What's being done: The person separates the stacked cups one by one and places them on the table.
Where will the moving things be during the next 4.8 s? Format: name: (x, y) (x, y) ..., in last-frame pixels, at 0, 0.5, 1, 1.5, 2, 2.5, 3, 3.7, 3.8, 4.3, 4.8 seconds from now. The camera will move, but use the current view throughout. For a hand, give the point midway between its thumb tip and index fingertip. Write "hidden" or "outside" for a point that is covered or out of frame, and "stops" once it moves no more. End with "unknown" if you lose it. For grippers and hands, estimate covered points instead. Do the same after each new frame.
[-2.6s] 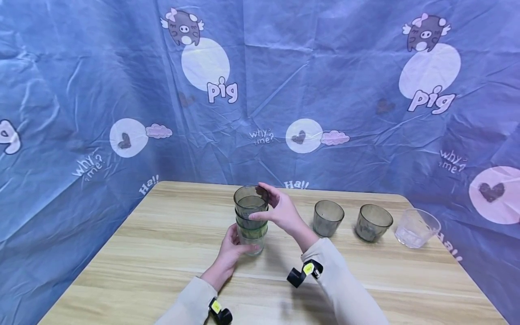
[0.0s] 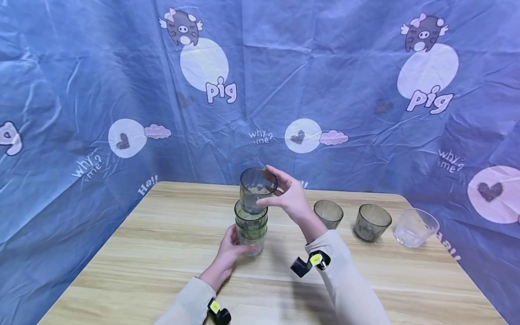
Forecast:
smoky gray glass cup: (258, 190) (277, 178) (291, 181) (294, 190) (290, 202) (289, 210) (288, 215) stops
right hand: (268, 184) (289, 174) (304, 178) (305, 188) (300, 199) (298, 207) (297, 211) (296, 212) (297, 211) (298, 210) (297, 199)

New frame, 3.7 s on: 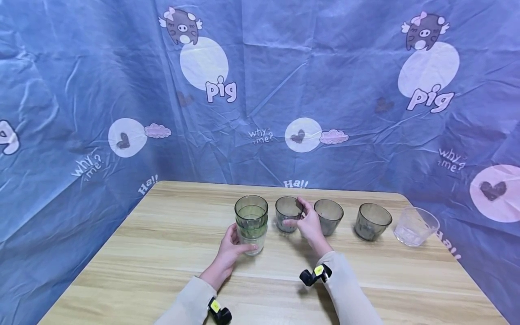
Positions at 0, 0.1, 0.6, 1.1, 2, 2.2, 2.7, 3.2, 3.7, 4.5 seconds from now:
smoky gray glass cup: (251, 214) (251, 214) (251, 214) (251, 214) (251, 214) (251, 214) (251, 214) (251, 214) (252, 210) (256, 204)
right hand: (296, 211) (297, 211) (298, 209) (297, 199) (267, 206) (263, 209) (259, 213) (258, 212) (259, 208) (264, 201)

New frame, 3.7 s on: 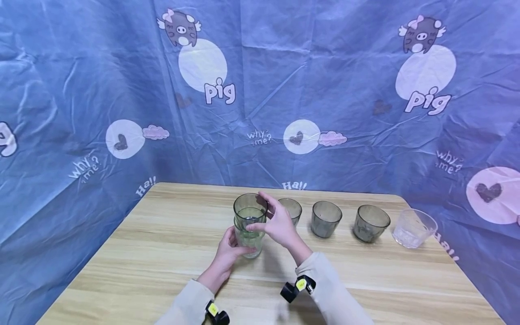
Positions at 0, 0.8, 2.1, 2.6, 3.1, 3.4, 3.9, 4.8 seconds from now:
smoky gray glass cup: (250, 212) (255, 205) (295, 204) (316, 213) (339, 223) (353, 231) (380, 247) (412, 256)
right hand: (258, 210) (263, 203) (304, 203) (325, 211) (349, 223) (363, 229) (393, 243) (430, 252)

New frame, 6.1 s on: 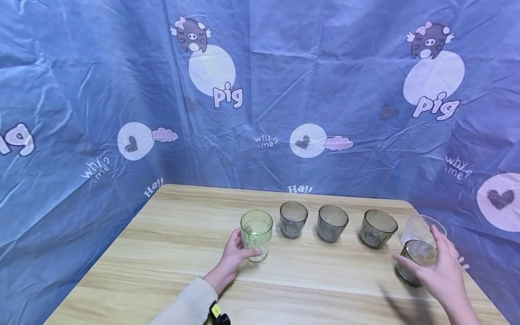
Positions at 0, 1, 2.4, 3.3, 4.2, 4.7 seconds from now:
green glass cup: (257, 228) (257, 228) (256, 228) (256, 223) (268, 217) (291, 216)
right hand: (427, 242) (314, 234) (263, 226) (260, 222) (272, 215) (298, 213)

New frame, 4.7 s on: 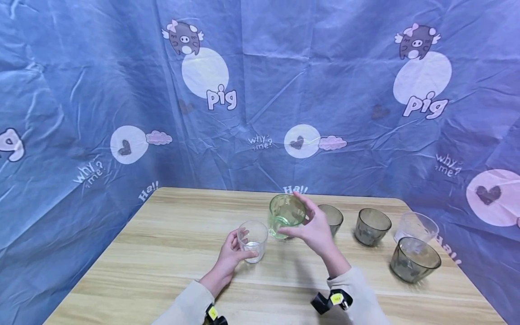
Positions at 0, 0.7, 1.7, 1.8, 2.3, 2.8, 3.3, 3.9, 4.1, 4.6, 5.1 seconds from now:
green glass cup: (286, 216) (318, 224) (355, 246) (356, 248) (360, 252) stops
clear glass cup: (253, 242) (253, 242) (253, 242) (253, 242) (252, 241) (251, 241) (256, 236) (276, 234) (285, 235) (300, 239) (310, 246)
left hand: (254, 244) (253, 244) (254, 244) (253, 244) (254, 244) (252, 240) (259, 235) (277, 234) (285, 235) (302, 240) (313, 247)
right hand: (292, 213) (324, 221) (363, 241) (365, 242) (371, 246) (371, 246) (376, 239) (393, 229) (397, 226) (400, 222) (384, 224)

